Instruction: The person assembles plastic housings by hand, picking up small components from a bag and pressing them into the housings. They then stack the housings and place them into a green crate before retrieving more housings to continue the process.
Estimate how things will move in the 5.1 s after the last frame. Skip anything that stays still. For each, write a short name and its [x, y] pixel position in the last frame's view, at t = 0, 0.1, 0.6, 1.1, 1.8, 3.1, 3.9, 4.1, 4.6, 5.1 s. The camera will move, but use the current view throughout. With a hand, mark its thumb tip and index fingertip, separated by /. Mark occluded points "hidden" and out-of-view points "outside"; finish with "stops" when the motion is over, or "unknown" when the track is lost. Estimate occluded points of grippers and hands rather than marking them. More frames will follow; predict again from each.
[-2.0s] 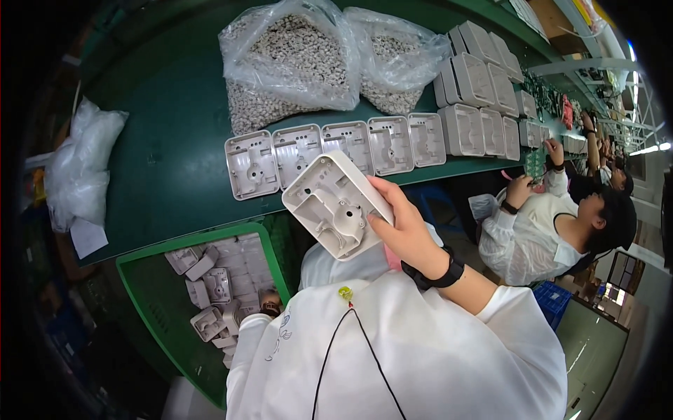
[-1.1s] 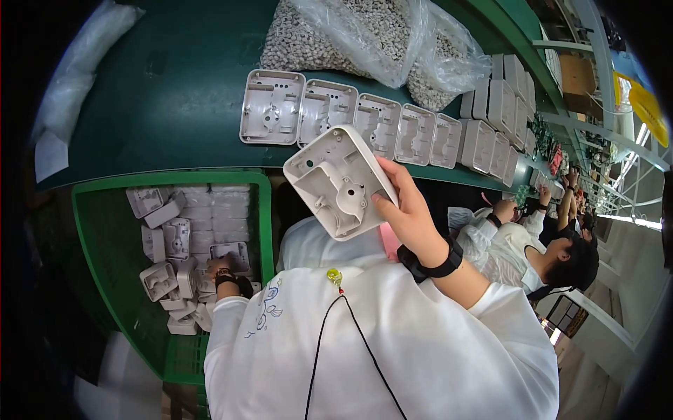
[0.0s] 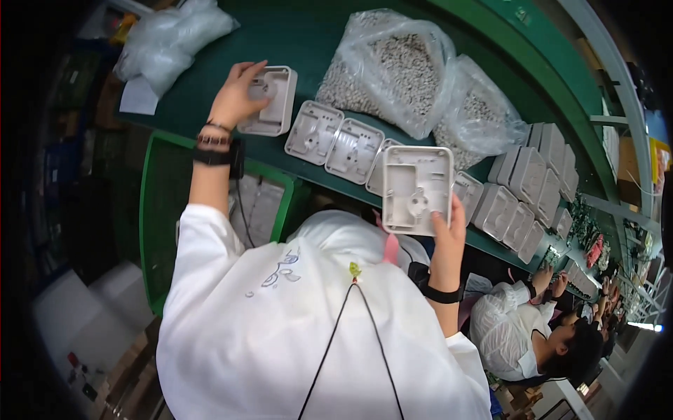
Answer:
white plastic housing: [417, 190] [425, 191] [429, 197] [410, 192] [294, 102] [248, 110] [240, 114] stops
white plastic housing: [267, 101] [267, 108] [253, 112] [272, 125] stops
white plastic housing: hidden hidden hidden hidden hidden hidden [264, 286] [278, 277] [264, 297] [201, 226]
left hand: [262, 99]/[266, 64] [264, 103]/[270, 72] [251, 108]/[227, 110] [267, 120]/[250, 139] [272, 102]/[265, 91] [226, 112]/[229, 102] [249, 286]/[238, 283] [264, 283]/[254, 297] [263, 279]/[266, 285] [203, 244]/[185, 227]
right hand: [433, 212]/[444, 188] [439, 215]/[449, 193] [445, 219]/[454, 201] [430, 214]/[437, 195] [436, 210]/[461, 189] [418, 212]/[427, 190] [329, 216]/[315, 193] [314, 224]/[301, 203] [309, 233]/[303, 214] [314, 249]/[307, 216]

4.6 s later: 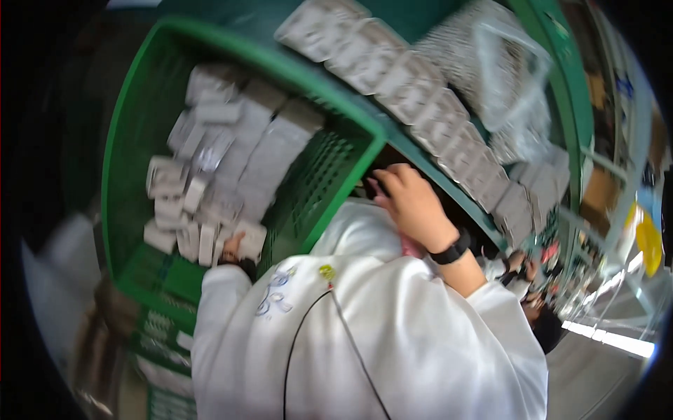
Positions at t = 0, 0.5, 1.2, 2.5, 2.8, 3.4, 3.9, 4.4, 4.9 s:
white plastic housing: [247, 240] [243, 164] [578, 227] outside outside outside stops
white plastic housing: hidden hidden [569, 250] [409, 3] [434, 3] stops
left hand: [252, 221]/[252, 227] [248, 193]/[218, 163] [559, 261]/[585, 225] outside outside [510, 82]/[512, 72] [488, 68]/[490, 54] [503, 54]/[497, 43] [492, 34]/[492, 40]
right hand: [389, 199]/[388, 175] [419, 226]/[419, 188] [560, 262]/[563, 210] [409, 16]/[432, 20] [420, 32]/[432, 26] [506, 206]/[505, 193] [519, 235]/[521, 224] [476, 213]/[490, 201] [477, 190]/[497, 188]

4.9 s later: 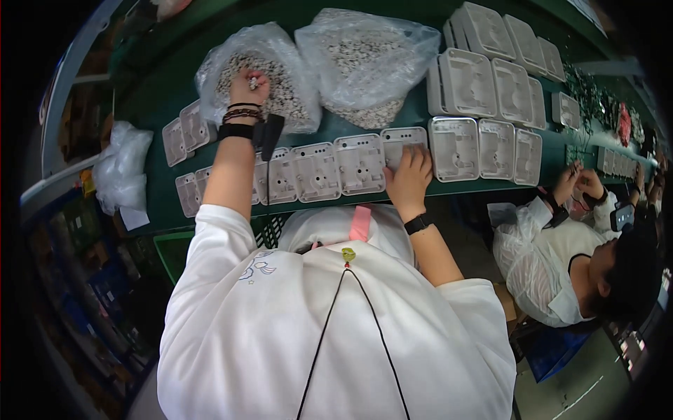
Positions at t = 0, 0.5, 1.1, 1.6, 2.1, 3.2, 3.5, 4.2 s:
handful of small grey components: [253, 81] [259, 90] [347, 167] [359, 169] [351, 184] [277, 186] [280, 192] [296, 207]
left hand: [244, 67]/[248, 70] [248, 74]/[259, 73] [343, 142]/[357, 149] [358, 158]/[364, 167] [360, 189]/[357, 184] [272, 160]/[287, 163] [276, 159]/[293, 165] [298, 163]/[314, 175]
right hand: [387, 169]/[406, 145] [378, 169]/[392, 144] [350, 190]/[347, 169] [381, 165]/[382, 160] [368, 186]/[366, 181] [385, 139]/[381, 135] [355, 164]/[348, 151] [308, 188]/[291, 188]

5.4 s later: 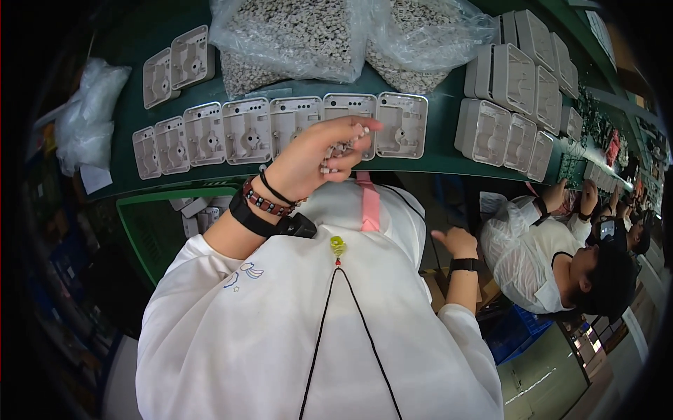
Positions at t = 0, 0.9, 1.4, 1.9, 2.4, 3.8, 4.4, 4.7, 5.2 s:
handful of small grey components: [339, 150] [358, 169] [302, 135] [252, 144] [286, 151] [244, 157] [207, 168] [230, 170] [256, 148]
left hand: [357, 125]/[377, 133] [363, 177]/[360, 177] [319, 137]/[317, 135] [261, 140]/[259, 137] [303, 141]/[302, 144] [256, 141]/[254, 149] [203, 151]/[208, 154] [229, 155]/[236, 150] [248, 136]/[262, 136]
right hand: [443, 223]/[450, 225] [378, 181]/[380, 170] [366, 118]/[365, 113] [365, 108]/[362, 103] [319, 152]/[313, 136] [312, 114]/[311, 110] [311, 109]/[315, 106] [320, 115]/[310, 105] [265, 148]/[261, 134]

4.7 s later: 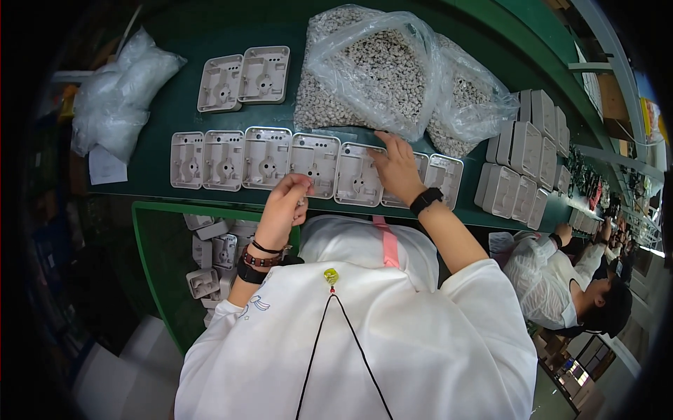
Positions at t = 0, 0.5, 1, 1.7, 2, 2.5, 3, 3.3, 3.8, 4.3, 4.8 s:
handful of small grey components: [301, 198] [336, 183] [333, 180] [266, 167] [262, 172] [282, 174] [256, 197] [234, 201] [241, 188] [244, 168] [246, 179]
left hand: [304, 184]/[309, 181] [332, 171]/[342, 174] [341, 179]/[338, 176] [274, 166]/[272, 159] [265, 168]/[265, 159] [276, 165]/[283, 162] [242, 173]/[253, 171] [223, 184]/[224, 179] [225, 173]/[233, 163] [239, 168]/[250, 165] [239, 167]/[245, 181]
right hand: [378, 164]/[371, 153] [346, 185]/[349, 172] [351, 186]/[354, 179] [330, 148]/[330, 143] [331, 149]/[327, 141] [294, 173]/[290, 161] [285, 139]/[283, 134] [287, 135]/[285, 133] [253, 187]/[239, 179] [250, 170]/[250, 161] [248, 180]/[245, 176]

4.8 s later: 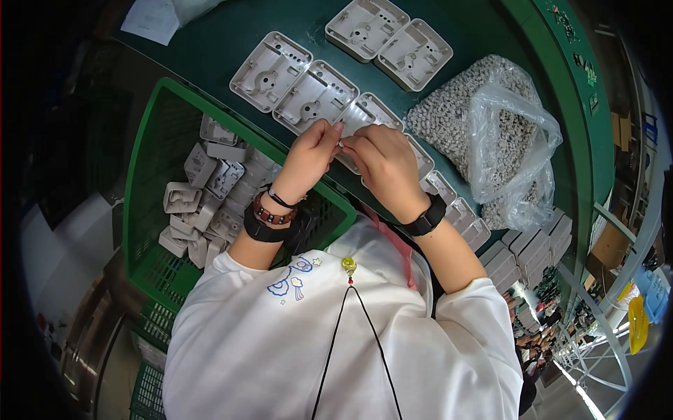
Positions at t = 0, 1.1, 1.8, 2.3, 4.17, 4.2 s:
left hand: [339, 128]/[335, 146] [276, 111]/[279, 103] [261, 103]/[275, 91] [274, 115]/[273, 115] [487, 119]/[497, 105] [489, 119]/[498, 104]
right hand: [350, 152]/[352, 148] [339, 95]/[335, 87] [303, 94]/[304, 86] [301, 52]/[304, 51] [453, 279]/[459, 278] [453, 279]/[459, 278]

